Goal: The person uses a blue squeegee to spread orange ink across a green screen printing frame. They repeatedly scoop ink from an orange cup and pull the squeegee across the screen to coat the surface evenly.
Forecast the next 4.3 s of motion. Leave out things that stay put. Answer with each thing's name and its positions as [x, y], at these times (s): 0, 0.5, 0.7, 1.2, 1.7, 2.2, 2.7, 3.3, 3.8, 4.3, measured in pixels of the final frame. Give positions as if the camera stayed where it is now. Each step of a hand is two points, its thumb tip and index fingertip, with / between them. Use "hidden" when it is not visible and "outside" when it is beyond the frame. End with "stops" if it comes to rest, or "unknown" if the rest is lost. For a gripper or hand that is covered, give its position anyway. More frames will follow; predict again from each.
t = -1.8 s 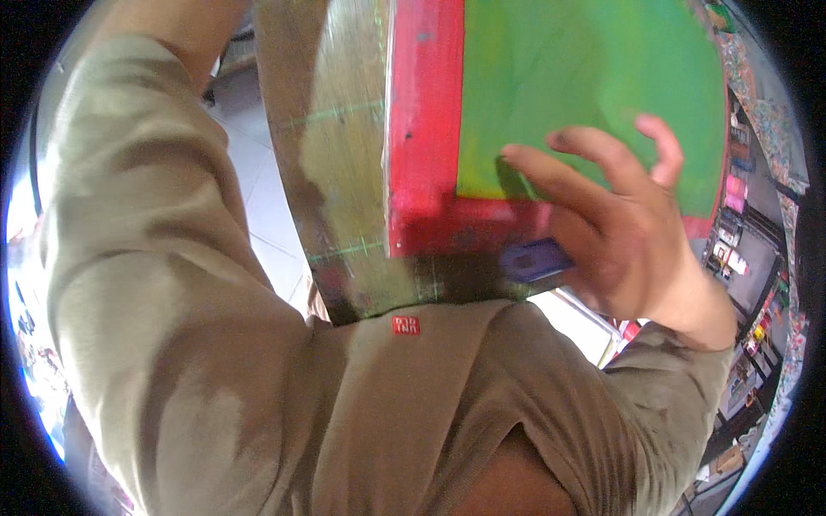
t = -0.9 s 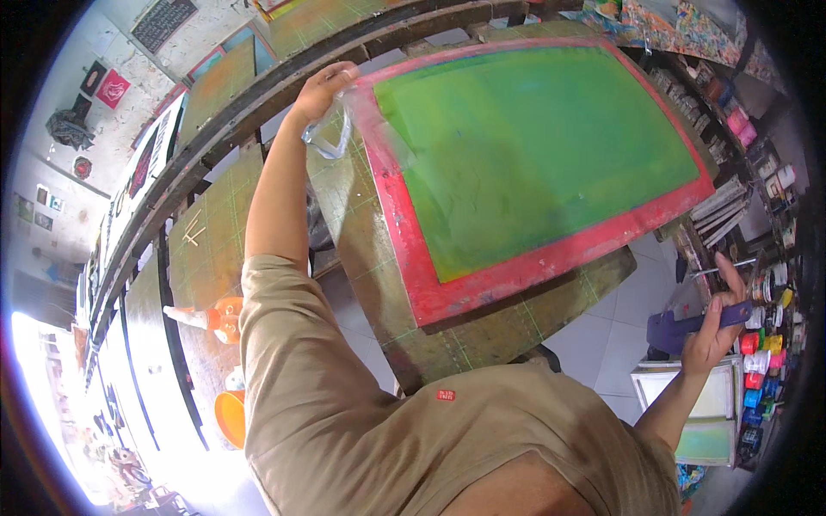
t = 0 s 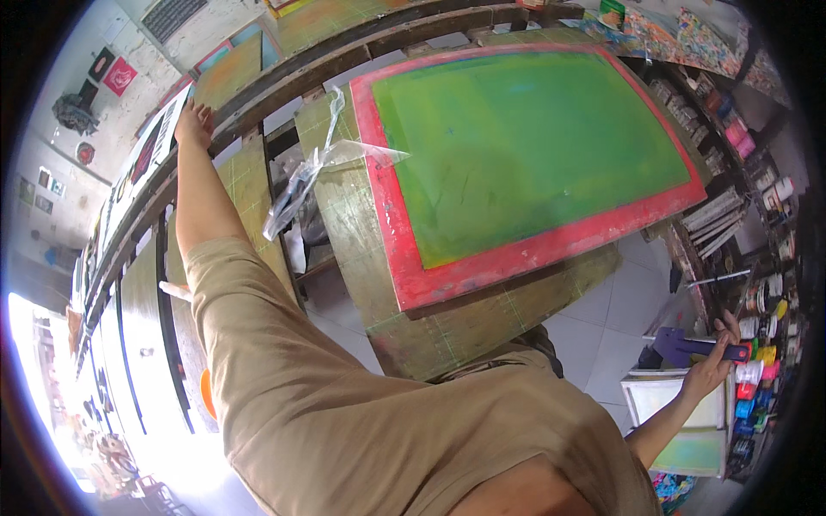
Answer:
blue plastic spatula: [697, 348] [697, 236] [651, 175] [409, 225] [237, 404] [327, 347] [362, 290] [453, 149] [470, 136] [523, 127]
orange plastic cup: [208, 391] [208, 391] [208, 391] [208, 391] [235, 398] [258, 408] [304, 361] [293, 273] [229, 362] [230, 358]
left hand: [189, 98]/[201, 101] [326, 44]/[324, 44] [423, 269]/[358, 249] [279, 391]/[234, 417] [270, 378]/[224, 389] [286, 391]/[240, 389] [352, 350]/[268, 359] [344, 281]/[272, 277] [246, 348]/[219, 361] [244, 351]/[215, 376]
right hand: [728, 337]/[727, 317] [762, 238]/[740, 214] [724, 186]/[701, 162] [516, 192]/[484, 175] [262, 401]/[227, 397] [337, 315]/[332, 301] [427, 228]/[419, 219] [526, 131]/[521, 129] [524, 119]/[524, 112] [590, 138]/[584, 135]

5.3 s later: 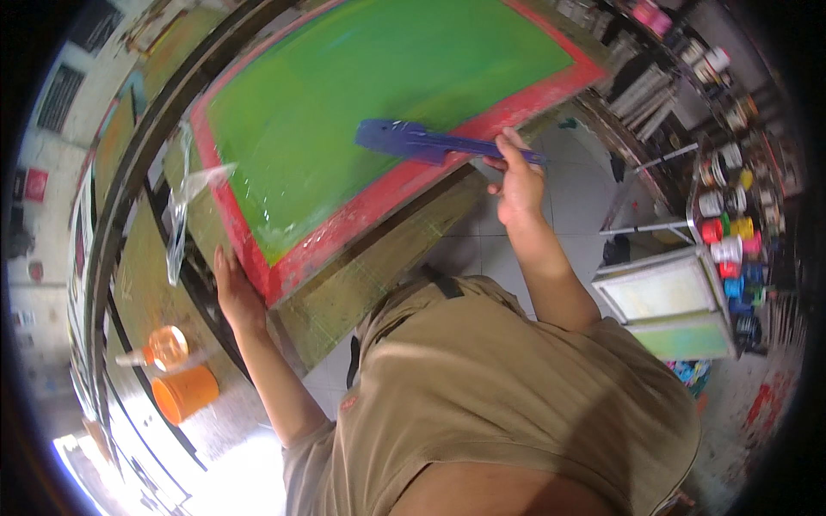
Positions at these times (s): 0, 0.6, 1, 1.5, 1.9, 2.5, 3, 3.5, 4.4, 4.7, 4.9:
blue plastic spatula: [443, 143] [449, 145] [496, 157] [530, 142] [547, 142] [418, 273] [351, 269] [344, 272] [354, 267] [367, 259] [367, 259]
green printing screen with red frame: [374, 97] [372, 91] [378, 130] [389, 153] stops
strip of clear tape: [187, 191] [187, 191] [187, 191] [187, 191] [232, 194] [282, 183] [296, 179] [316, 196] [262, 158] [280, 161] [284, 159]
left hand: [218, 259]/[224, 244] [229, 282]/[230, 259] [300, 341]/[282, 303] [272, 305]/[267, 290] [188, 213]/[194, 202] [191, 163]/[197, 152] [187, 137]/[204, 127] [278, 208]/[263, 165] [212, 159]/[209, 151] [233, 150]/[234, 141] [232, 148]/[233, 136]
right hand: [499, 136]/[501, 129] [506, 138]/[512, 128] [551, 149]/[555, 138] [579, 140]/[579, 127] [612, 156]/[603, 143] [492, 293]/[497, 270] [394, 299]/[409, 296] [379, 296]/[390, 295] [400, 289]/[408, 292] [427, 278]/[428, 278] [428, 279]/[426, 281]

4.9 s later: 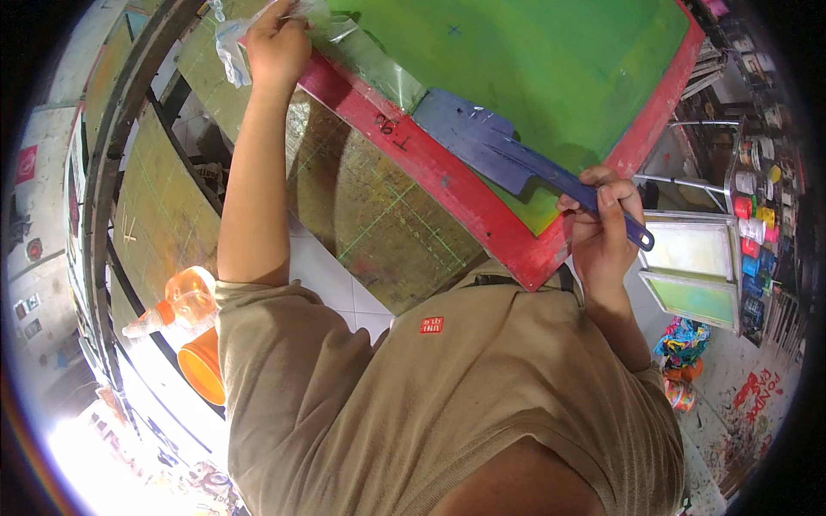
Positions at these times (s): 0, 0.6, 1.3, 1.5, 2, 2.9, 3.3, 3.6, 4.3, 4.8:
blue plastic spatula: [523, 160] [520, 158] [536, 176] [535, 181] [516, 171] [467, 189] [499, 160] [498, 156] [478, 179] [515, 149]
strip of clear tape: [348, 45] [360, 58] [364, 62] [362, 66] [355, 70] [345, 59] [341, 57] [341, 55] [337, 55] [327, 36]
left hand: [296, 18]/[297, 4] [332, 8]/[300, 12] [316, 16]/[300, 30] [301, 19]/[296, 28] [290, 19]/[296, 27] [290, 20]/[286, 37] [291, 21]/[286, 37] [294, 16]/[286, 34] [289, 21]/[280, 37] outside/[257, 31]
right hand: [605, 194]/[600, 196] [607, 196]/[602, 196] [610, 232]/[635, 219] [603, 238]/[632, 234] [576, 224]/[610, 222] [502, 268]/[537, 272] [542, 233]/[576, 232] [540, 222]/[575, 216] [522, 233]/[549, 227] [563, 193]/[567, 181]

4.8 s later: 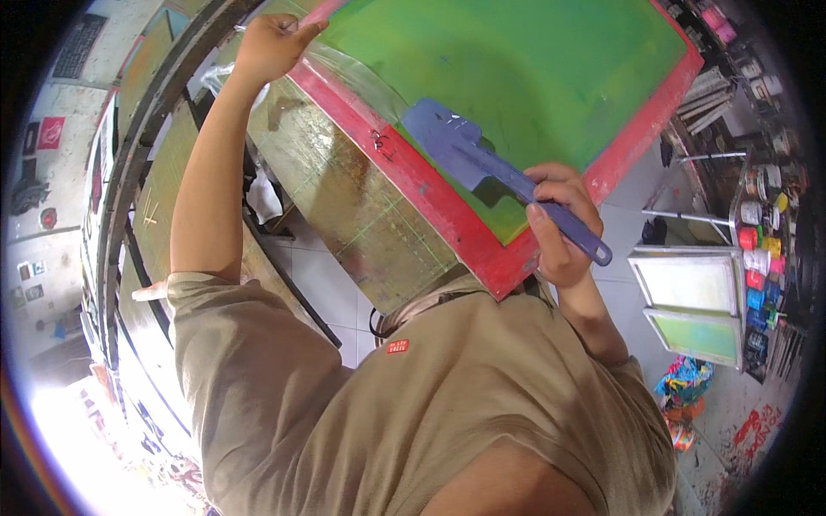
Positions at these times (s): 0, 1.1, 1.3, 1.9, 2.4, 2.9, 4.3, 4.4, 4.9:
blue plastic spatula: [488, 165] [514, 156] [514, 158] [516, 159] [520, 158] stops
left hand: [323, 26]/[285, 53] [291, 29]/[277, 36] [290, 33]/[277, 42] [286, 35]/[272, 42] [277, 33]/[266, 39] [279, 25]/[265, 31] [262, 14]/[252, 19] [261, 15]/[252, 20] [288, 23]/[278, 31]
right hand: [533, 205]/[536, 193] [473, 268]/[508, 215] [474, 269]/[508, 217] [477, 273]/[513, 223] [481, 276]/[517, 229] [482, 276]/[515, 231] [483, 280]/[518, 236] unknown

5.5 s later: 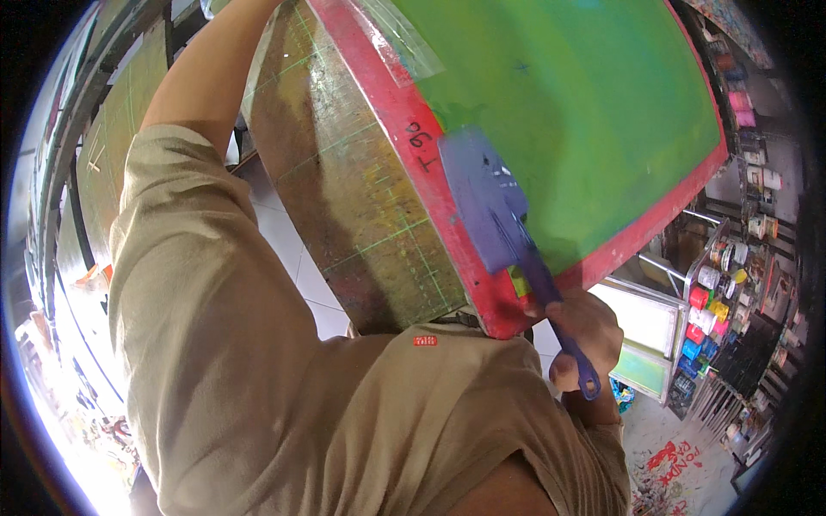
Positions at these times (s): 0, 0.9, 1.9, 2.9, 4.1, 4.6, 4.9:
blue plastic spatula: [511, 239] [494, 188] [495, 202] [546, 155] [533, 162] stops
strip of clear tape: [394, 32] [385, 22] [383, 23] [368, 16] [361, 20] [358, 19] [354, 14]
right hand: [541, 361]/[544, 309] [534, 300]/[542, 243] [525, 319]/[530, 274] [462, 279]/[526, 213] [460, 279]/[517, 217] stops

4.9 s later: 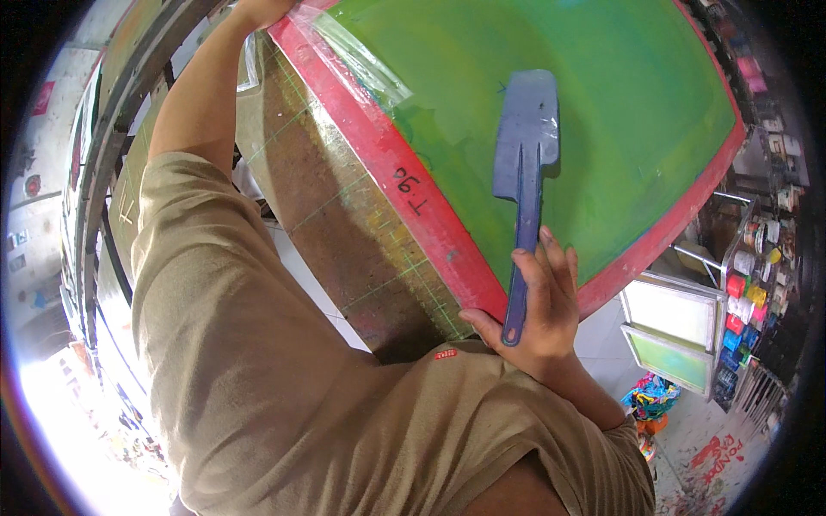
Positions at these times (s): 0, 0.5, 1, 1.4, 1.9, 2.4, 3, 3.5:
blue plastic spatula: [528, 190] [526, 190] [528, 188] [535, 191] [564, 340] [516, 286] [453, 174] [442, 187]
strip of clear tape: [346, 49] [338, 47] [334, 46] [330, 42] [362, 46] [373, 46] [367, 38] [365, 35]
left hand: outside/[274, 6] outside/[267, 2] outside outside/[263, 1] outside outside outside outside
right hand: [467, 314]/[518, 252] [468, 315]/[516, 252] [469, 312]/[516, 251] [476, 321]/[522, 257] [601, 420]/[606, 394] [558, 370]/[562, 349] [506, 250]/[509, 224] [485, 260]/[492, 226]

